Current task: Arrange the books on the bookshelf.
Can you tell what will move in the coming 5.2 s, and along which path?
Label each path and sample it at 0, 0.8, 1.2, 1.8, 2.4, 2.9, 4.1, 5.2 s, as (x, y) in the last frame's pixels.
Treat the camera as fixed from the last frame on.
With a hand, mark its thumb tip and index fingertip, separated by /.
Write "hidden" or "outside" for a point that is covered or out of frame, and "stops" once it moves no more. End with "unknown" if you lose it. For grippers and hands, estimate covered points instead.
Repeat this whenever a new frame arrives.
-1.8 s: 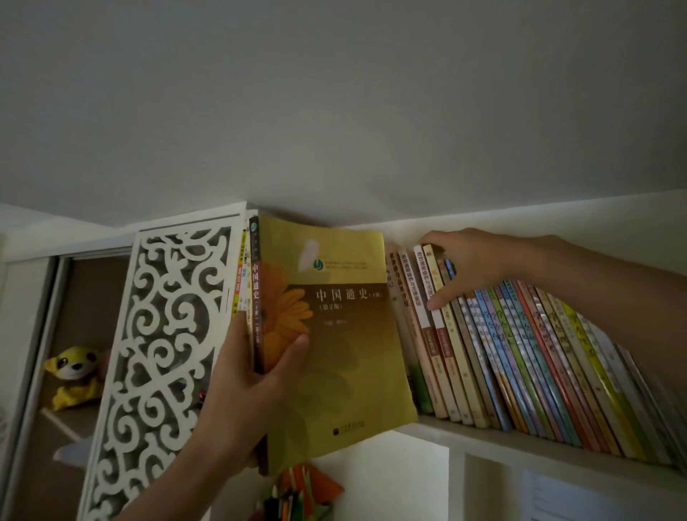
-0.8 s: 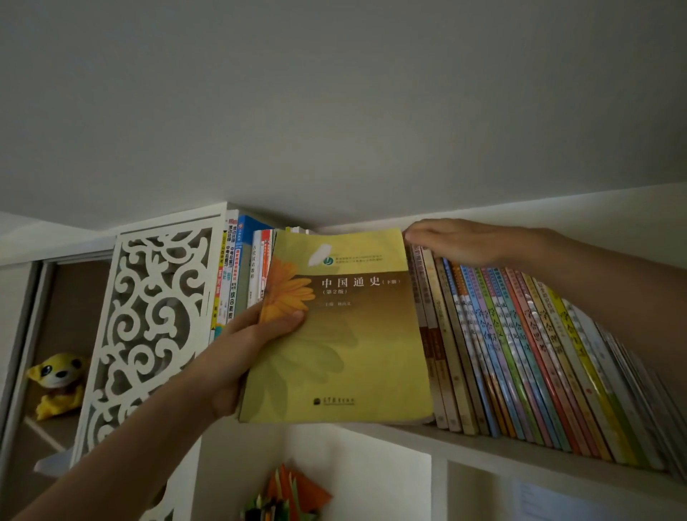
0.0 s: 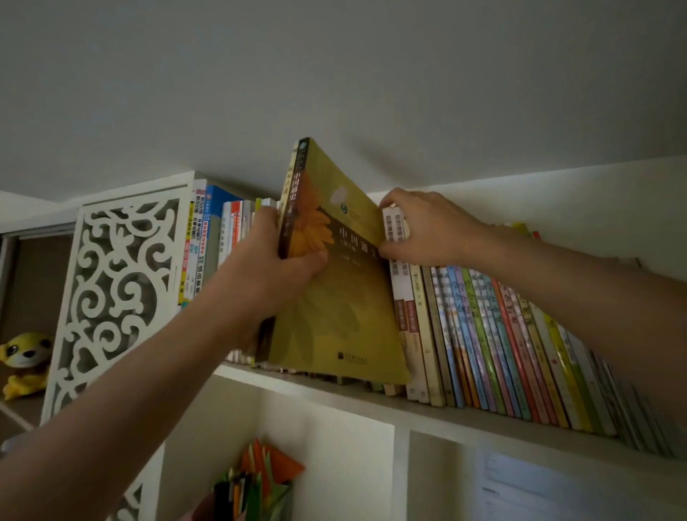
yellow history book with orange flower (with thin cream book): (333, 277) (357, 292) (345, 289) (348, 301) (380, 291) (382, 304) (365, 310) (365, 310)
left hand: (331, 245)/(309, 223) (358, 259)/(332, 235) (343, 255)/(320, 235) (345, 272)/(319, 253) (390, 274)/(360, 248) (396, 315)/(359, 264) (478, 367)/(403, 253) (430, 375)/(389, 257)
right hand: (373, 249)/(379, 213) (377, 274)/(376, 217) (395, 326)/(367, 230) (391, 320)/(362, 225) (360, 244)/(366, 220) (360, 279)/(362, 222) (598, 413)/(595, 351) (491, 322)/(483, 228)

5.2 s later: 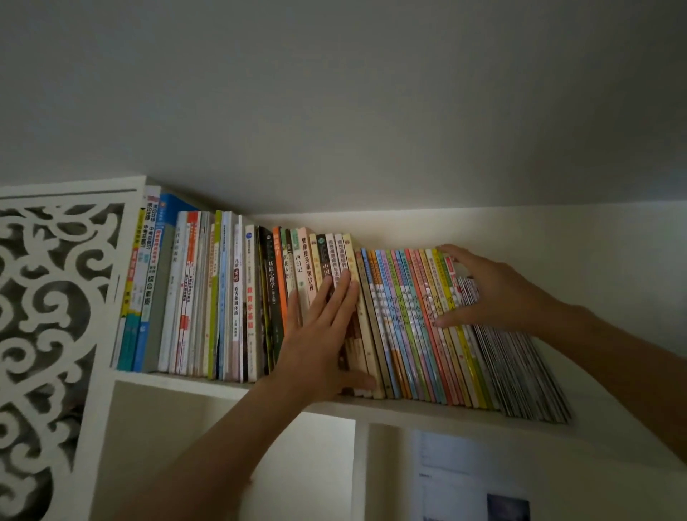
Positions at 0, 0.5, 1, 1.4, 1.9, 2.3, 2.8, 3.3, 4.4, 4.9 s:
green psychology book with orange flower: (272, 295) (272, 295) (272, 295) (272, 295) (272, 295) (272, 295) (272, 295) (272, 295) (252, 295) (234, 299)
left hand: (385, 374)/(352, 273) (343, 360)/(312, 270) (287, 361)/(261, 279) (279, 372)/(262, 287) (293, 284)/(275, 218) (294, 286)/(270, 216) (283, 284)/(268, 272) (273, 283)/(263, 257) (300, 293)/(277, 270) (265, 295)/(254, 283)
right hand: (433, 328)/(426, 251) (333, 304)/(337, 212) (273, 261)/(282, 216) (276, 261)/(285, 243) (297, 272)/(296, 247) (293, 277)/(293, 250) (291, 281)/(293, 239) (261, 255)/(265, 232) (291, 244)/(260, 230) (290, 247)/(252, 222)

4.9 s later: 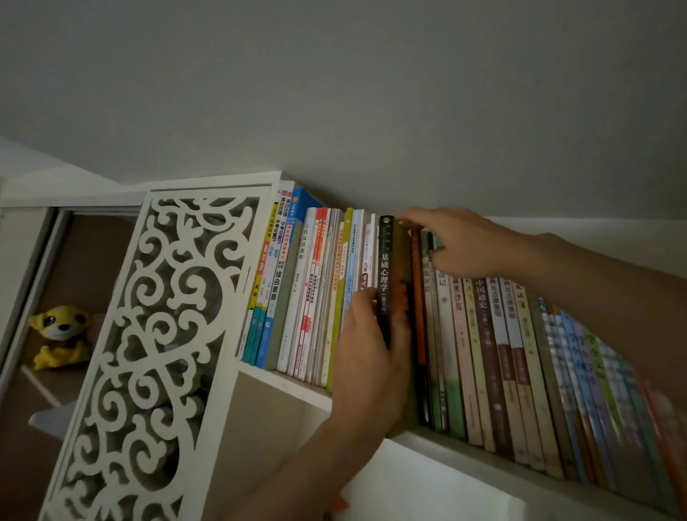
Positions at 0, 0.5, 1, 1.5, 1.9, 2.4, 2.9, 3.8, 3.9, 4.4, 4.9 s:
green psychology book with orange flower: (393, 317) (374, 326) (414, 343) (407, 342) (391, 332) (435, 342) (423, 339) (405, 341) (387, 351) (428, 350) (446, 332)
left hand: (408, 311)/(395, 295) (359, 316)/(338, 287) (391, 337)/(356, 282) (385, 339)/(362, 284) (366, 322)/(351, 277) (420, 335)/(391, 292) (403, 327)/(378, 282) (374, 332)/(368, 309) (363, 335)/(359, 307) (399, 333)/(387, 274) (434, 300)/(413, 268)
right hand: (432, 256)/(389, 223) (444, 266)/(399, 199) (463, 290)/(443, 241) (463, 277)/(460, 246) (455, 258)/(460, 256) (471, 259)/(456, 254) (462, 271)/(467, 247) (478, 234)/(462, 246) (466, 246)/(464, 247) (472, 262)/(475, 242) (471, 274)/(470, 225)

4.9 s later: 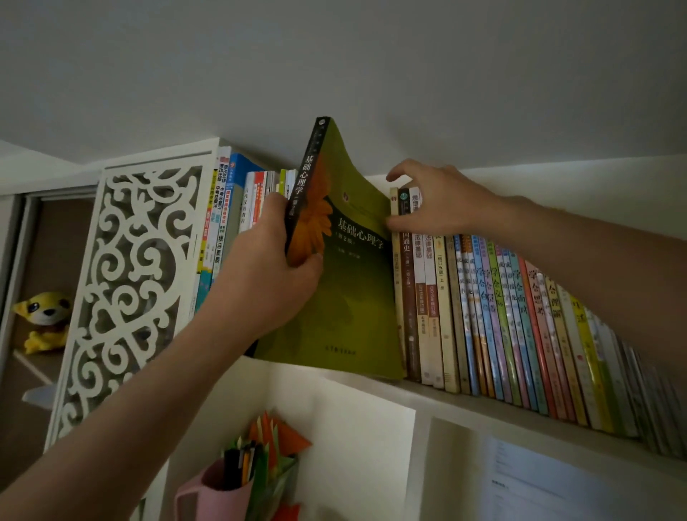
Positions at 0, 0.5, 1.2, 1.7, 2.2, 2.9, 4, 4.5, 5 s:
green psychology book with orange flower: (333, 269) (351, 248) (378, 271) (388, 284) (382, 285) stops
left hand: (326, 242)/(306, 214) (345, 211)/(333, 185) (384, 268)/(368, 249) (406, 304)/(376, 230) (441, 335)/(374, 233) (403, 360)/(367, 248) (305, 295)/(298, 235) (308, 258)/(300, 219) (314, 210)/(307, 181)
right hand: (384, 222)/(388, 176) (382, 240)/(389, 195) (383, 232)/(388, 196) (383, 244)/(385, 213) (546, 302)/(600, 213) (415, 333)/(403, 194) (294, 215)/(305, 178) (310, 220)/(318, 173) (310, 211)/(312, 182)

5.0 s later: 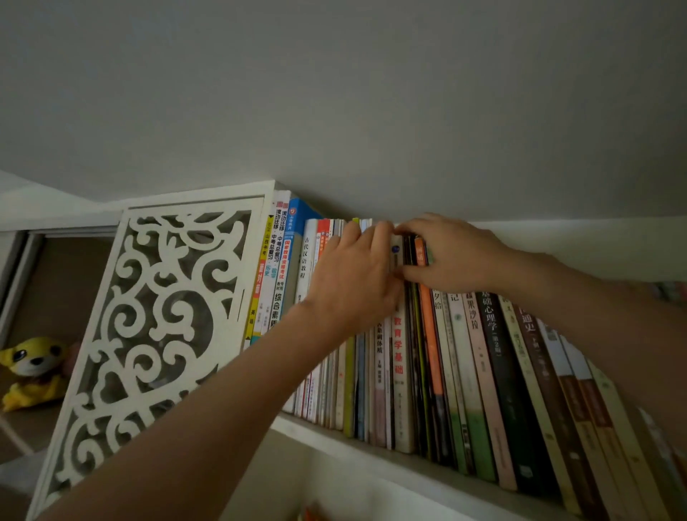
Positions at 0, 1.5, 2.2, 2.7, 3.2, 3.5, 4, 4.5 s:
thin white book with dark garden illustration: (388, 354) (388, 354) (389, 339) (385, 310) (367, 340) (296, 374) (316, 379) (294, 346)
left hand: (403, 269)/(392, 234) (379, 301)/(365, 259) (390, 227)/(378, 228) (401, 298)/(382, 279) (350, 329)/(328, 288) (242, 349)/(227, 303) (265, 352)/(255, 292) (258, 311)/(259, 247)
right hand: (394, 269)/(390, 233) (392, 274)/(381, 215) (391, 286)/(384, 244) (390, 281)/(392, 244) (394, 272)/(390, 231) (369, 256)/(376, 222) (377, 259)/(382, 238) (373, 240)/(383, 244)

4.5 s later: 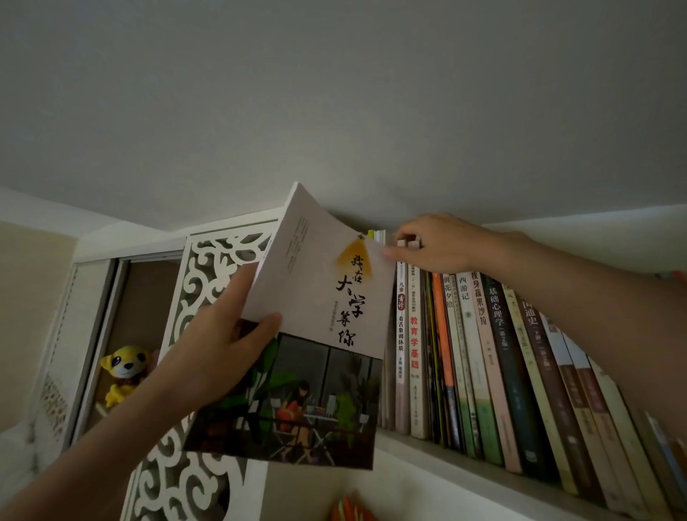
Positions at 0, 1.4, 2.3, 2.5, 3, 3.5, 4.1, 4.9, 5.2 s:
thin white book with dark garden illustration: (306, 338) (388, 331) stops
thin tan book with village picture: (357, 283) (357, 283) (357, 283) (357, 283) (357, 283) (357, 283) (360, 325) (342, 320) (345, 321)
left hand: (281, 313)/(279, 263) (399, 334)/(385, 290) (396, 356)/(378, 299) (369, 309)/(364, 275) (372, 258)/(364, 234) (375, 256)/(366, 236) (372, 254)/(361, 238) (338, 252)/(337, 247) (358, 329)/(338, 316)
right hand: (381, 249)/(394, 251) (400, 273)/(394, 234) (367, 261)/(369, 248) (372, 262)/(370, 243) (374, 258)/(373, 232) (372, 258)/(373, 232) (369, 257)/(370, 234) (367, 258)/(371, 242) (370, 259)/(373, 240)

